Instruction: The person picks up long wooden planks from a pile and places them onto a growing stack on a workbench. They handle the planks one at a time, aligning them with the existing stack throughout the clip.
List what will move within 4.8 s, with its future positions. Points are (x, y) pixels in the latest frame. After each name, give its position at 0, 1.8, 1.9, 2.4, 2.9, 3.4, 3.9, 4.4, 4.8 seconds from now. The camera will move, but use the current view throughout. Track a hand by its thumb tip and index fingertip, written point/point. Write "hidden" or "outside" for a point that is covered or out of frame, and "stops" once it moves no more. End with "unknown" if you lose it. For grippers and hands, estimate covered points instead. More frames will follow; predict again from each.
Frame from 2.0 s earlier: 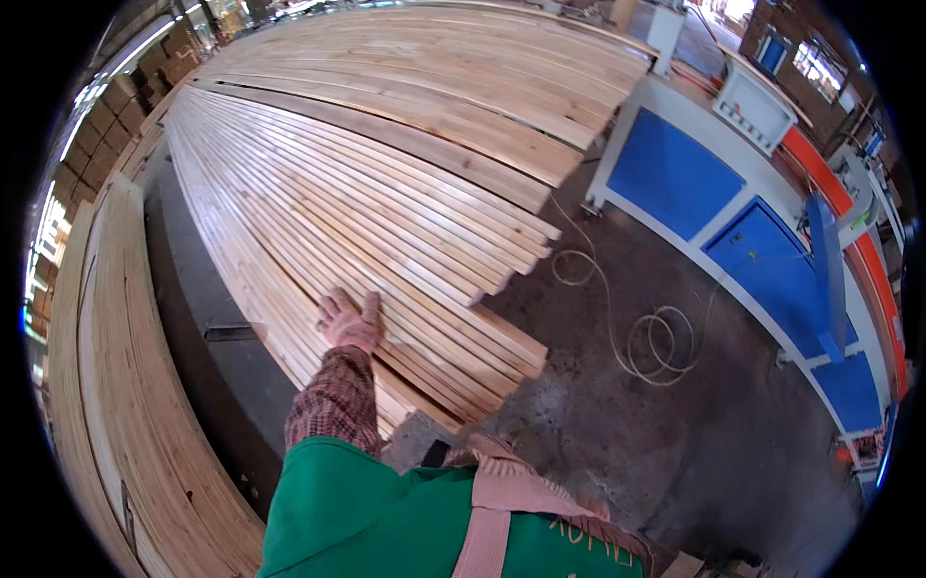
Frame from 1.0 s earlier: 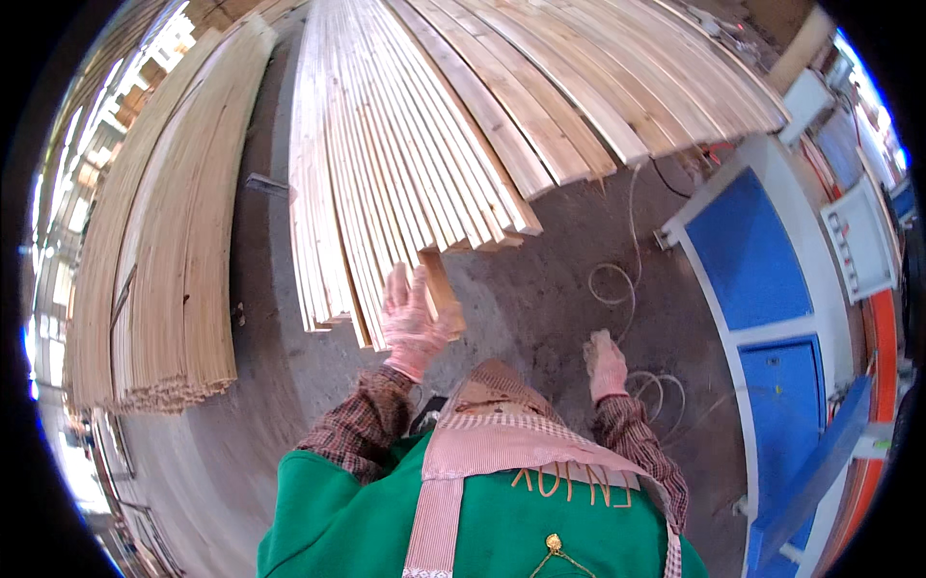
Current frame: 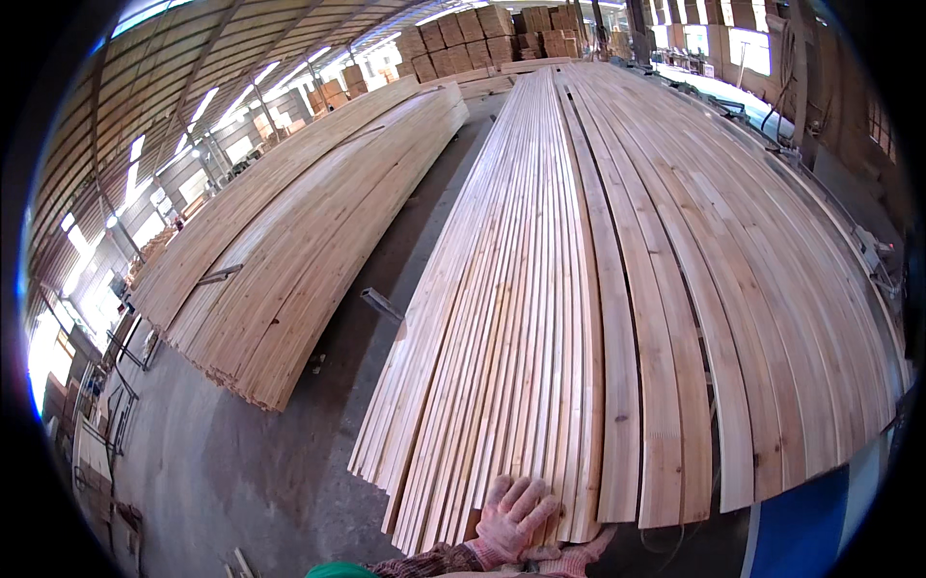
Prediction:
long wooden plank: (612, 303) (614, 305) (618, 306) (611, 304) (602, 327) (597, 407) (636, 339) stops
long wooden plank: (645, 303) (674, 306) (679, 309) (678, 316) (647, 338) (627, 411) (646, 338) stops
long wooden plank: (676, 301) (676, 301) (676, 301) (676, 301) (676, 301) (676, 301) (676, 301) (631, 297) (640, 311)
long wooden plank: (710, 298) (710, 298) (710, 298) (710, 298) (710, 298) (710, 298) (710, 298) (690, 310) (689, 321)
left hand: (566, 546)/(554, 498) (609, 482)/(616, 489) (614, 481)/(619, 490) (609, 517)/(577, 523) (591, 549)/(562, 551) (598, 569)/(568, 573) outside/(586, 566) (632, 489)/(635, 453) (624, 542)/(615, 506)
right hand: (614, 498)/(583, 481) (680, 487)/(664, 492) (683, 488)/(667, 493) (650, 503)/(654, 490) (606, 553)/(627, 512) (589, 546)/(608, 510) (676, 526)/(666, 511) (677, 472)/(666, 467) (636, 541)/(657, 510)

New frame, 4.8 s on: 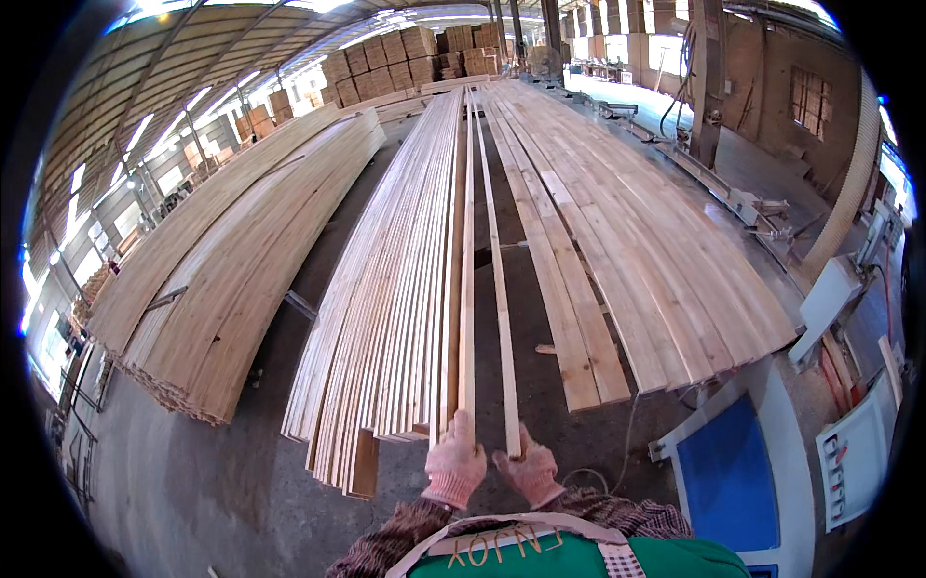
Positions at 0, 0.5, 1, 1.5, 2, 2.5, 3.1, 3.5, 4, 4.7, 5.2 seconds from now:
long wooden plank: (467, 275) (456, 288) (451, 334) (451, 296) (458, 275) stops
long wooden plank: (501, 275) (483, 286) (469, 331) (459, 295) (465, 275) stops
long wooden plank: (553, 275) (553, 275) (553, 275) (553, 275) (538, 263) (494, 258) (480, 274) (465, 272) (472, 270) (484, 266) (480, 269)
left hand: (478, 450)/(459, 416) (482, 489)/(455, 461) (464, 478)/(450, 456) (482, 488)/(443, 442) (488, 491)/(473, 444) (495, 481)/(473, 438) (494, 482)/(473, 441) (492, 493)/(476, 443) (493, 491)/(472, 443) (490, 491)/(473, 445) (485, 481)/(465, 440)
right hand: (495, 454)/(510, 429) (486, 483)/(509, 449) (489, 492)/(506, 444) (479, 485)/(499, 446) (595, 404)/(575, 408) (534, 421)/(543, 417) (485, 490)/(506, 444) (479, 500)/(503, 441) (469, 451)/(511, 419) (482, 457)/(515, 441) (462, 456)/(500, 420)

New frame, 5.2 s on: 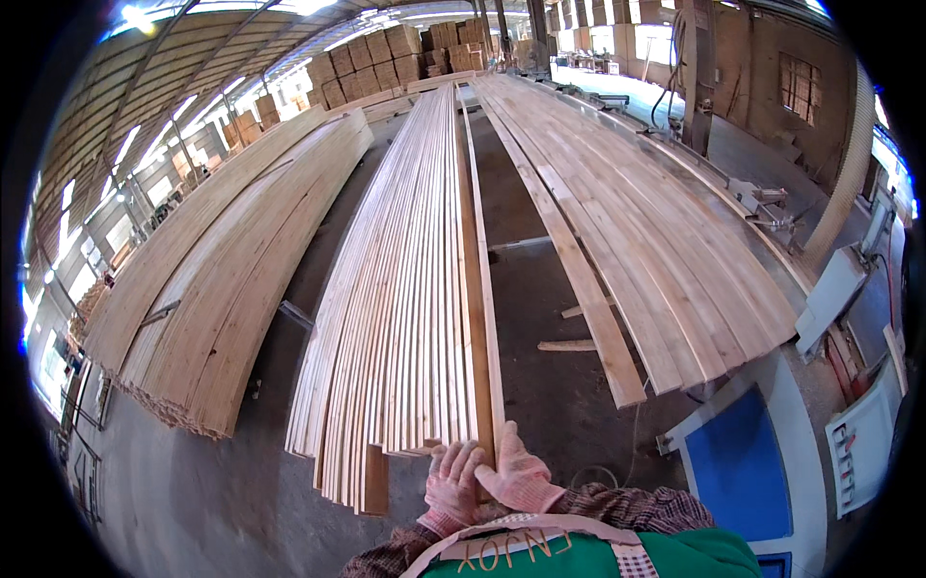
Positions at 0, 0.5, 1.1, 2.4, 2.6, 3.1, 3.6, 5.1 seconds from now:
long wooden plank: (579, 269) (579, 269) (579, 269) (496, 293) (483, 298) (486, 290) (486, 288) (483, 281)
long wooden plank: (612, 263) (612, 263) (612, 263) (612, 263) (612, 263) (612, 263) (612, 263) (513, 267)
left hand: (501, 493)/(478, 452) (506, 495)/(480, 452) (510, 504)/(491, 455) (514, 504)/(490, 453) (515, 507)/(491, 454) (515, 506)/(492, 452) (512, 510)/(503, 448) (515, 481)/(512, 458)
right hand: (476, 470)/(512, 429) (478, 479)/(498, 436) (529, 458)/(535, 443) (518, 466)/(537, 443) (516, 490)/(541, 458) (517, 500)/(543, 458) (523, 515)/(537, 463) (565, 403)/(554, 392)

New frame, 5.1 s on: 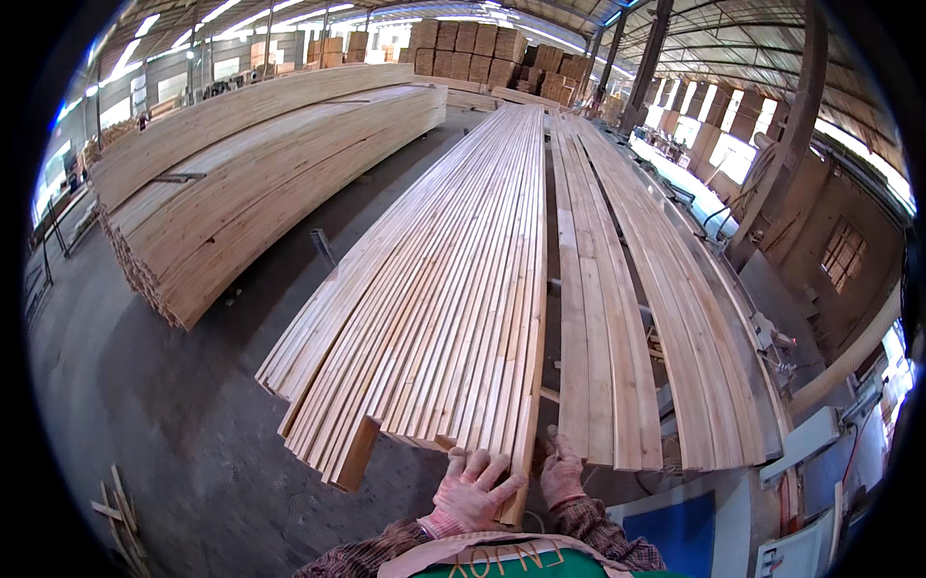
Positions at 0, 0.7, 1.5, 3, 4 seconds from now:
long wooden plank: (573, 306) (541, 307) (551, 315) (538, 393) (539, 390)
left hand: (511, 502)/(520, 480) (518, 505)/(528, 481) (510, 511)/(523, 481) (443, 523)/(408, 472) (476, 500)/(461, 471)
right hand: (558, 446)/(551, 432) (548, 486)/(563, 480) (531, 511)/(559, 494) (517, 502)/(522, 483) (509, 500)/(512, 474)

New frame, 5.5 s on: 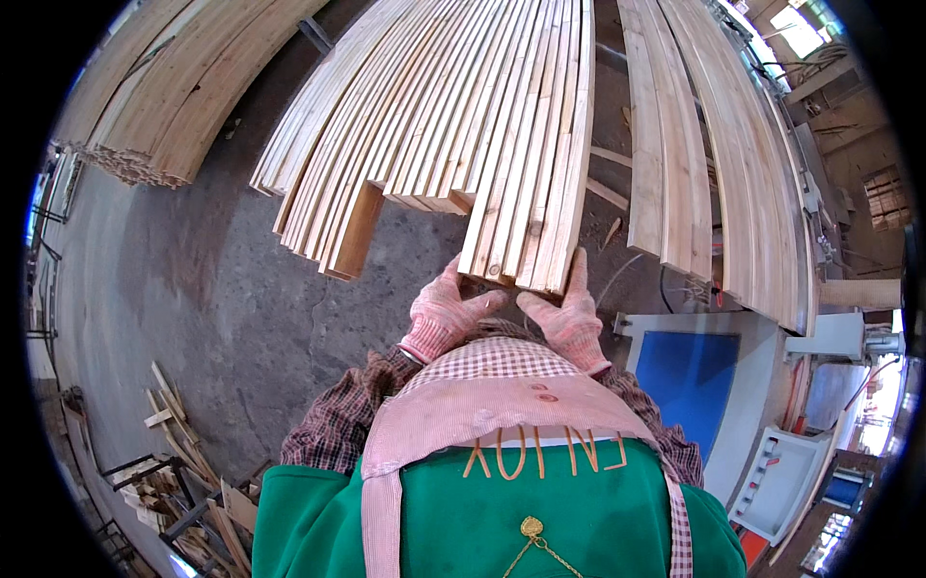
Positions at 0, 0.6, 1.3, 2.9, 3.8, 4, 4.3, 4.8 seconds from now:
long wooden plank: (582, 140) (590, 68) stops
long wooden plank: (647, 133) (647, 133) (647, 133) (647, 133) (647, 133) (647, 133) (647, 133) (659, 78)
left hand: (504, 297)/(473, 261) (459, 265)/(433, 238) (428, 242)/(389, 195) (457, 285)/(481, 237) (493, 324)/(534, 264) (502, 324)/(537, 260) (546, 285)/(544, 222) (559, 271)/(552, 216)
right hand: (521, 297)/(579, 248) (530, 306)/(582, 258) (536, 307)/(587, 263) (522, 305)/(584, 265) (521, 309)/(578, 271) (531, 305)/(573, 268) (621, 257)/(602, 250) (623, 227)/(607, 224)

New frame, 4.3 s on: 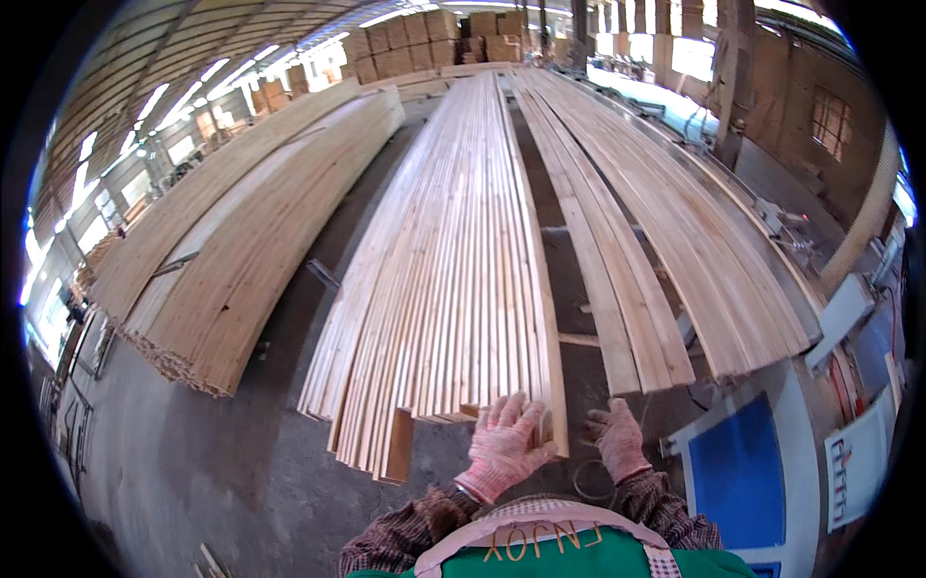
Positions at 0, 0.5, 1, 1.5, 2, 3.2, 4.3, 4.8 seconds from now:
long wooden plank: (590, 253) (584, 247) (562, 262) (558, 256) (555, 255) (548, 263) stops
long wooden plank: (616, 251) (616, 251) (616, 251) (616, 251) (616, 251) (616, 251) (584, 248) (567, 275)
left hand: (552, 451)/(537, 405) (560, 437)/(542, 398) (558, 437)/(541, 399) (567, 450)/(540, 402) (573, 468)/(570, 417) (572, 465)/(573, 428) (576, 459)/(577, 426) (573, 461)/(576, 415)
right hand: (617, 401)/(603, 402) (612, 376)/(600, 379) (566, 450)/(582, 428) (560, 479)/(580, 448) (569, 475)/(588, 443) (600, 425)/(588, 416) (623, 373)/(609, 373) (584, 456)/(605, 418)

